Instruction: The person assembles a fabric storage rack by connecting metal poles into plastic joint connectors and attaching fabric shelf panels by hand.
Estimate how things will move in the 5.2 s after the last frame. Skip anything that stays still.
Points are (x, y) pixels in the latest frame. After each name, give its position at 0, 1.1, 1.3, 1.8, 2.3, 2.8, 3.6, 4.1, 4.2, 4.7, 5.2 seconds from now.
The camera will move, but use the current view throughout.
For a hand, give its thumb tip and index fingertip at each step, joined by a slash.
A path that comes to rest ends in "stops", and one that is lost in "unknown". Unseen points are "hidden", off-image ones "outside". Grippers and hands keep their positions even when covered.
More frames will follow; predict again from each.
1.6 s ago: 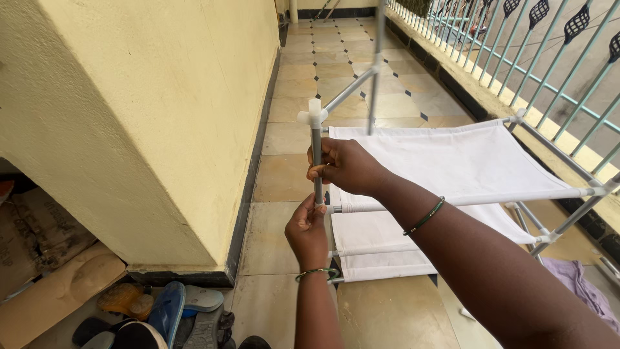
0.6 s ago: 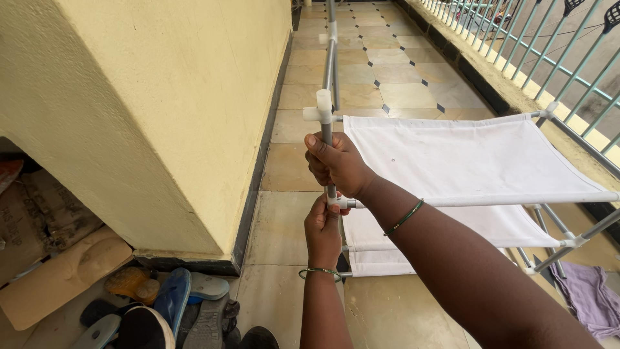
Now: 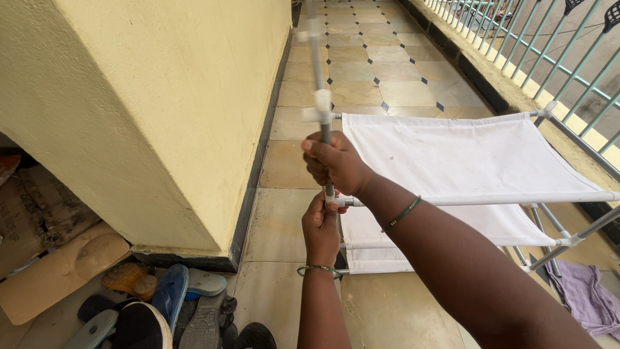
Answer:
storage rack with grey poles and white fabric shelves: (455, 182) (462, 181) (460, 184) (459, 184) (454, 181) (443, 190) (433, 193) (428, 202) (427, 202) (404, 206) (402, 198)
left hand: (334, 199)/(338, 191) (333, 200)/(338, 188) (330, 198)/(337, 190) (331, 197)/(336, 185) (330, 198)/(334, 197) (297, 216)/(313, 199) (298, 248)/(312, 251) (323, 270)/(326, 272) (316, 273)/(321, 272) (381, 314)/(372, 314) (484, 264)/(484, 257)
right hand: (305, 143)/(325, 159) (316, 136)/(324, 156) (317, 140)/(328, 165) (316, 140)/(329, 165) (316, 173)/(325, 147) (508, 232)/(528, 217) (469, 252)/(479, 258) (447, 246)/(446, 240) (450, 253)/(452, 244) (469, 274)/(463, 261) (536, 262)/(545, 252)

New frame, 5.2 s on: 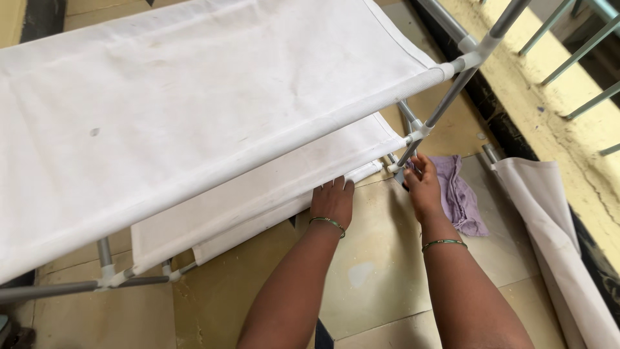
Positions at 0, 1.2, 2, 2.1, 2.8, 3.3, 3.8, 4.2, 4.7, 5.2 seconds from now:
storage rack with grey poles and white fabric shelves: (237, 131) (257, 138) (259, 141) (259, 142) (261, 148) (261, 154) (245, 151) (266, 130) (269, 108) (270, 98)
left hand: (346, 194)/(348, 183) (339, 196)/(343, 193) (339, 195)/(342, 193) (339, 195)/(343, 192) (339, 197)/(348, 190) (340, 201)/(350, 192) (327, 207)/(326, 191) (180, 282)/(176, 284) (181, 236)/(169, 234) (163, 240)/(155, 236)
right hand: (408, 171)/(418, 155) (400, 166)/(402, 162) (399, 165)/(400, 162) (398, 165)/(400, 162) (397, 164)/(399, 162) (397, 165)/(399, 164) (392, 170)/(398, 163) (393, 171)/(396, 169) (387, 176)/(392, 173) (396, 171)/(399, 168)

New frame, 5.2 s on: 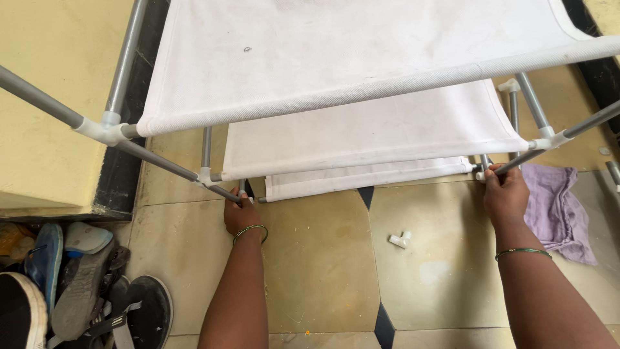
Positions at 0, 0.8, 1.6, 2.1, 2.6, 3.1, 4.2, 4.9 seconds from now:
storage rack with grey poles and white fabric shelves: (363, 78) (347, 95) (352, 101) (352, 102) (351, 104) (351, 88) (369, 91) (367, 88)
left hand: (243, 196)/(236, 190) (404, 180)/(412, 166) (396, 189)/(400, 181) (397, 192)/(403, 182) (401, 190)/(406, 183) (276, 238)/(267, 237) (240, 204)/(233, 192) (237, 200)/(229, 199)
right hand: (486, 171)/(490, 168) (487, 171)/(492, 169) (498, 168)/(502, 162) (496, 169)/(502, 164) (491, 171)/(497, 169) (447, 195)/(456, 198) (271, 200)/(270, 194) (270, 198)/(270, 193)

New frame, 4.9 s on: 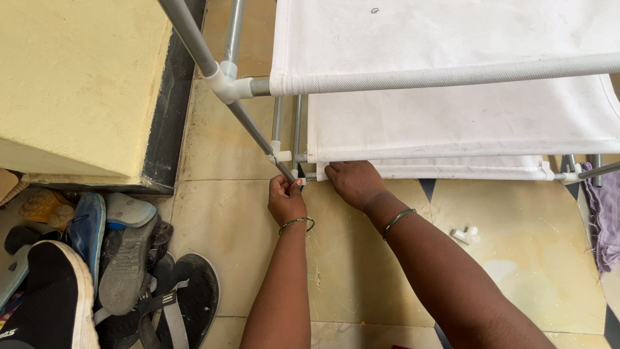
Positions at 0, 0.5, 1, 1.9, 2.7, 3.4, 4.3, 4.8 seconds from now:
left hand: (298, 179)/(290, 178) (299, 177)/(291, 177) (299, 177)/(291, 178) (300, 177)/(293, 182) (304, 182)/(294, 169) (306, 182)/(296, 169) (305, 183)/(297, 166) (310, 187)/(307, 177)
right hand: (338, 179)/(336, 174) (331, 179)/(319, 171) (330, 181)/(318, 172) (332, 181)/(317, 174) (325, 192)/(322, 182) (324, 187)/(322, 180) (323, 184)/(324, 182) (338, 193)/(333, 181)

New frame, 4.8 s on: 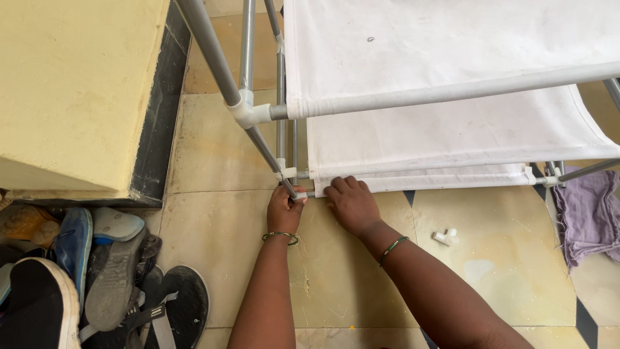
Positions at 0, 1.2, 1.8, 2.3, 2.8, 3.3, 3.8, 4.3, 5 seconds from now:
storage rack with grey poles and white fabric shelves: (441, 80) (441, 85) (437, 82) (437, 88) (443, 89) (448, 83) (453, 85) (459, 80) (460, 84)
left hand: (305, 200)/(302, 192) (309, 202)/(306, 192) (308, 201)/(305, 192) (306, 200)/(303, 192) (311, 201)/(305, 193) (310, 202)/(307, 193) (314, 199)/(309, 191) (314, 199)/(311, 192) (301, 178)/(295, 161)
right hand: (333, 206)/(327, 194) (329, 196)/(325, 186) (332, 198)/(327, 193) (328, 199)/(325, 195) (323, 198)/(307, 184) (320, 200)/(311, 188) (319, 198)/(312, 187) (321, 207)/(318, 193) (314, 190)/(312, 181)

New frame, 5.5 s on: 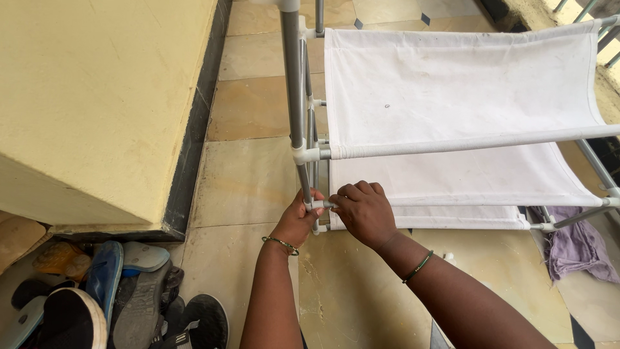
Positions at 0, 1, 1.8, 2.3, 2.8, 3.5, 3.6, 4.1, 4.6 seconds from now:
storage rack with grey poles and white fabric shelves: (455, 128) (455, 126) (444, 127) (444, 126) (436, 125) (467, 120) (458, 125) (475, 122) (505, 128)
left hand: (322, 210)/(322, 199) (314, 214)/(320, 196) (318, 216)/(316, 209) (315, 221)/(321, 199) (323, 210)/(313, 183) (326, 194)/(303, 173) (427, 197)/(442, 168) outside outside
right hand: (337, 209)/(332, 200) (343, 217)/(337, 197) (339, 216)/(336, 207) (341, 214)/(337, 205) (375, 219)/(364, 197) outside outside outside outside

